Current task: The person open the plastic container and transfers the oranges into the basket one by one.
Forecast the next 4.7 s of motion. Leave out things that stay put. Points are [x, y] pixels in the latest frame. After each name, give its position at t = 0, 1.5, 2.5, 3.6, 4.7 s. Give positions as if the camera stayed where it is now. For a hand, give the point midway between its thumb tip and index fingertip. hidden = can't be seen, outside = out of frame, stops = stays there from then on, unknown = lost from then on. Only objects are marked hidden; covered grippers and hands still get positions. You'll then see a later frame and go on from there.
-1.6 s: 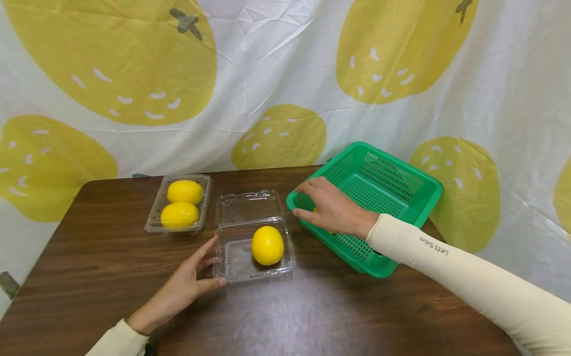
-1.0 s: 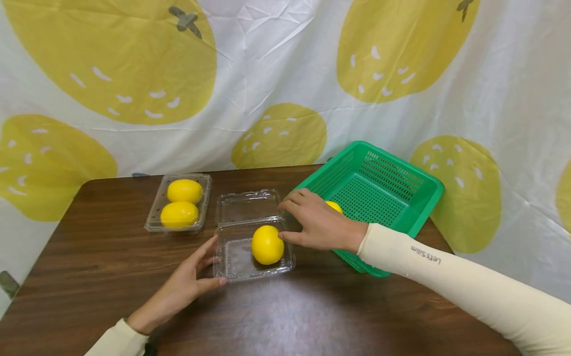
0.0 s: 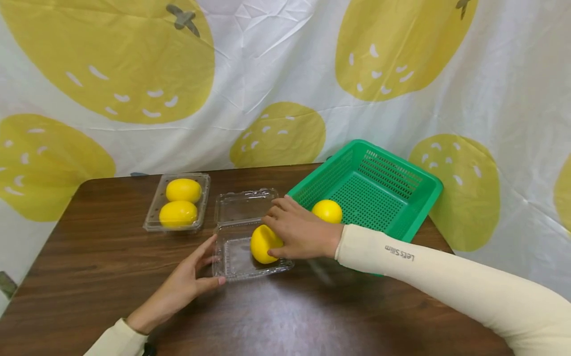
yellow-orange citrus fruit: [266, 244] [265, 243] [263, 246] [261, 233] [278, 206]
right hand: [269, 234] [267, 242] [265, 241] [266, 230] [280, 203]

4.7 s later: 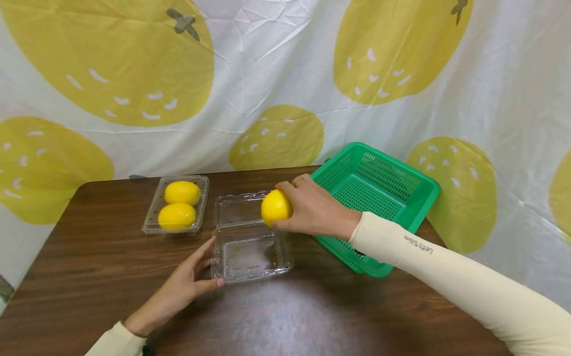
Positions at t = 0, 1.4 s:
yellow-orange citrus fruit: [277, 208] [334, 174]
right hand: [279, 205] [334, 171]

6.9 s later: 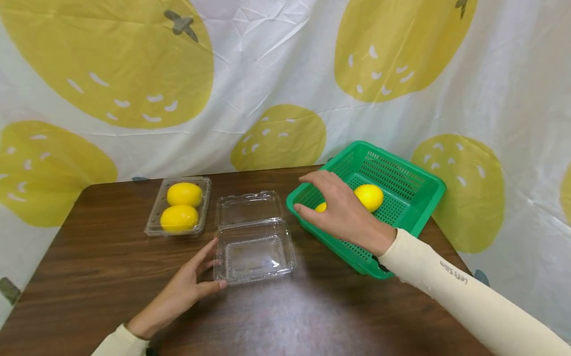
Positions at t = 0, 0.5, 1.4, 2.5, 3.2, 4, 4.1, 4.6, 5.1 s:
clear plastic clamshell container: [253, 239] [253, 239] [253, 238] [256, 228] [255, 216] [254, 211] [253, 210] [254, 204] [254, 204]
left hand: [229, 254] [229, 254] [230, 253] [235, 241] [235, 230] [235, 226] [234, 226] [226, 232] [211, 223]
right hand: [300, 193] [285, 212] [281, 242] [290, 235] [288, 222] [284, 220] [283, 223] [283, 236] [282, 244]

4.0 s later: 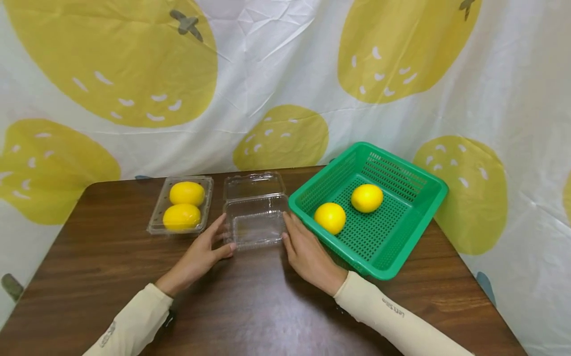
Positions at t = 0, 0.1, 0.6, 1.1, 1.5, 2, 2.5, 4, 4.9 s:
clear plastic clamshell container with two oranges: [182, 206] [182, 206] [182, 206] [182, 206] [182, 206] [183, 204] [175, 216] [192, 257] [216, 277]
left hand: [237, 225] [236, 225] [228, 231] [213, 222] [198, 216] [200, 211] [192, 224] [199, 274] [212, 300]
right hand: [286, 220] [285, 222] [285, 235] [283, 243] [280, 248] [280, 249] [280, 251] [271, 258] [266, 269]

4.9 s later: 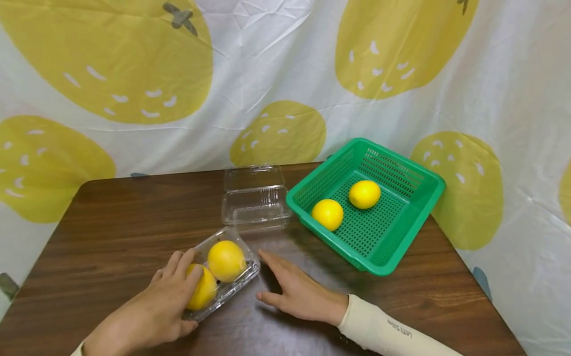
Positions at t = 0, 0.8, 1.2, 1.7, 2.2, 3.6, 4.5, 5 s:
clear plastic clamshell container with two oranges: [213, 275] [243, 280] [254, 274] [264, 263] [264, 258] stops
left hand: [210, 298] [235, 295] [245, 284] [255, 269] [253, 263] stops
right hand: [263, 266] [278, 268] [287, 265] [296, 256] [296, 253] [298, 251] stops

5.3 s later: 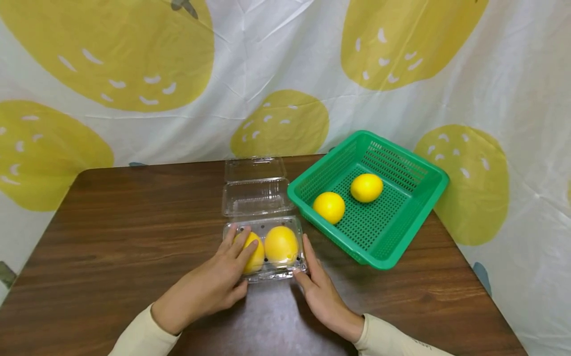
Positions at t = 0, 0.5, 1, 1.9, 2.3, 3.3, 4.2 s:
clear plastic clamshell container with two oranges: [264, 249] [264, 248] [264, 248] [265, 252] [264, 256] [254, 252] [252, 252]
left hand: [256, 256] [260, 253] [257, 253] [255, 255] [255, 237] [215, 195] [216, 215]
right hand: [302, 246] [302, 245] [296, 246] [298, 249] [297, 251] [290, 257] [289, 259]

